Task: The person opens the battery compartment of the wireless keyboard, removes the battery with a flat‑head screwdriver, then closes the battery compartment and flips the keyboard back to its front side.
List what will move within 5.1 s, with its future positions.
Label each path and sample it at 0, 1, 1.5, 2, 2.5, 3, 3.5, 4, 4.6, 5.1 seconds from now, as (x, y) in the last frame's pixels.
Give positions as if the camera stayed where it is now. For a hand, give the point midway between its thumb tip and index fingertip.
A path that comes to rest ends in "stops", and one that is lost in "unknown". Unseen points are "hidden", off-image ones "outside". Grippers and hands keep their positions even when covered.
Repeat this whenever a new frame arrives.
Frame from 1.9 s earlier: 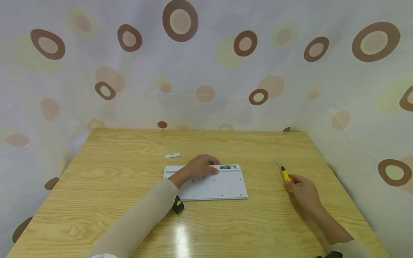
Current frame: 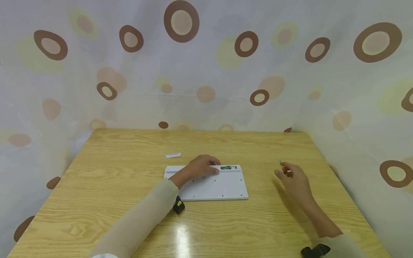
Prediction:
small green battery: (226, 168) (226, 168) (226, 168) (226, 168) (226, 167) (227, 163) (219, 159) (207, 158) stops
left hand: (225, 167) (225, 167) (225, 165) (232, 167) (232, 167) (233, 163) (224, 159) (212, 157) (209, 156) (209, 155)
right hand: (280, 165) (241, 165) stops

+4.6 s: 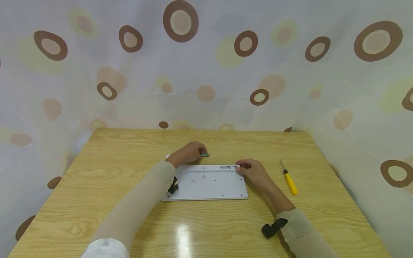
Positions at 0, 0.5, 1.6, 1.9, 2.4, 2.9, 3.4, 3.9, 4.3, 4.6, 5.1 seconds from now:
white battery cover: hidden hidden (174, 155) (174, 155) (175, 156) (185, 154) (203, 157) (217, 163) (223, 166) (228, 166) (228, 166)
left hand: (209, 155) (209, 155) (183, 151) (182, 153) (183, 153) (193, 151) (210, 154) (224, 159) (230, 162) (234, 162) (235, 163)

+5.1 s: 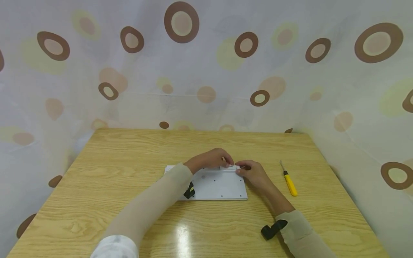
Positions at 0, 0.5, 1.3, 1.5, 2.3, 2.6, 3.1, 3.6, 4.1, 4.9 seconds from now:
white wireless keyboard: (205, 183) (205, 183) (205, 183) (205, 183) (205, 183) (206, 182) (206, 181) (212, 172) (219, 163) hidden
left hand: (235, 164) (235, 164) (234, 165) (233, 165) (241, 167) (244, 167) (244, 166) (245, 149) (245, 130) unknown
right hand: (240, 166) (240, 165) (240, 166) (240, 166) (245, 171) (246, 182) (246, 185) (250, 170) (255, 153) unknown

